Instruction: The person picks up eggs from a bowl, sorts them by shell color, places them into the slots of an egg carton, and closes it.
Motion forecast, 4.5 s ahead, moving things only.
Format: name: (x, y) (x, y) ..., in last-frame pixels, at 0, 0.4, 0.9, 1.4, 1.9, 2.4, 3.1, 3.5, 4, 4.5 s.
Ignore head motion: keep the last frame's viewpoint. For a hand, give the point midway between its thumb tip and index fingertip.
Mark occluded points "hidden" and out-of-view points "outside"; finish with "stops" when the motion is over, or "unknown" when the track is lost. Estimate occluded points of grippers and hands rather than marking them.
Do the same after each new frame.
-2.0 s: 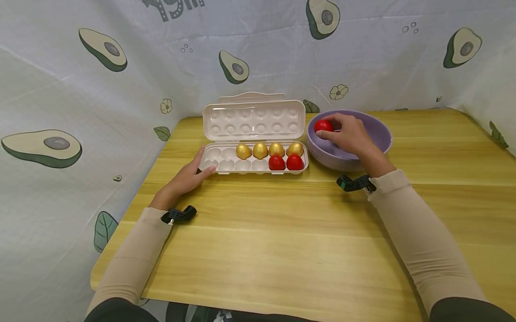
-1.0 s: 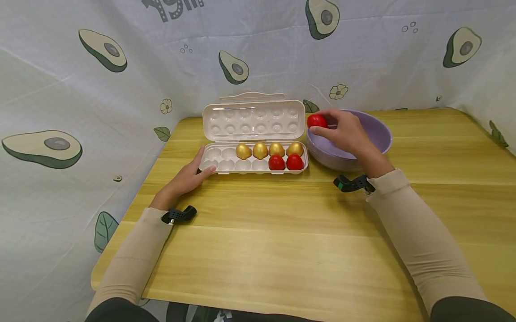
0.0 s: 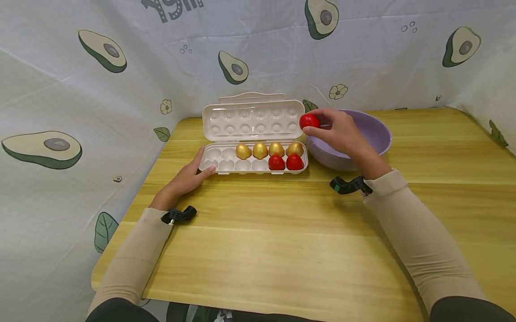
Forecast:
red egg: (310, 123) (307, 124) (304, 125) (295, 129) (285, 132) (271, 138) (262, 148) (261, 154) (260, 160) (258, 163)
right hand: (316, 122) (313, 123) (310, 123) (302, 128) (291, 132) (277, 138) (271, 148) (268, 154) (267, 160) (269, 161)

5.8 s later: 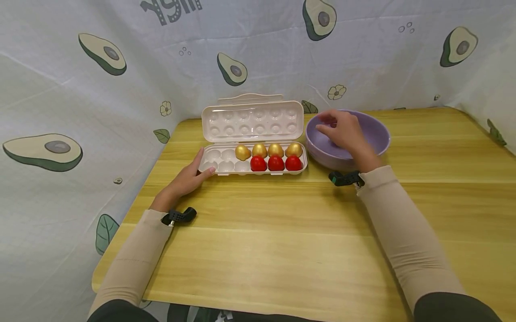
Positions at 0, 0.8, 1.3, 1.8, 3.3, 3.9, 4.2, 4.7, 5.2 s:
red egg: hidden (341, 138) (338, 139) (334, 142) (331, 140) (328, 127) (323, 122) (306, 120) (288, 123)
right hand: (328, 121) (349, 126) (347, 132) (343, 139) (340, 141) (335, 127) (331, 122) (314, 119) (296, 122)

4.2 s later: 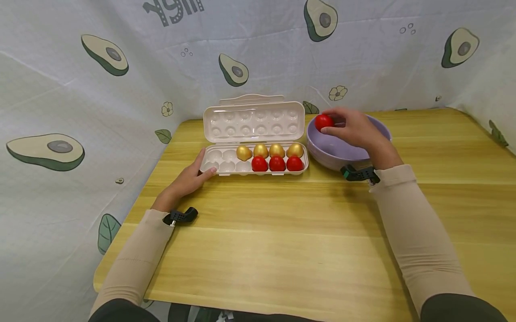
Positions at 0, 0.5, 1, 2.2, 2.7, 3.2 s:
red egg: (324, 123) (307, 121) (289, 124) (245, 152) (243, 159) hidden
right hand: (332, 122) (315, 120) (297, 123) (249, 152) (247, 160) unknown

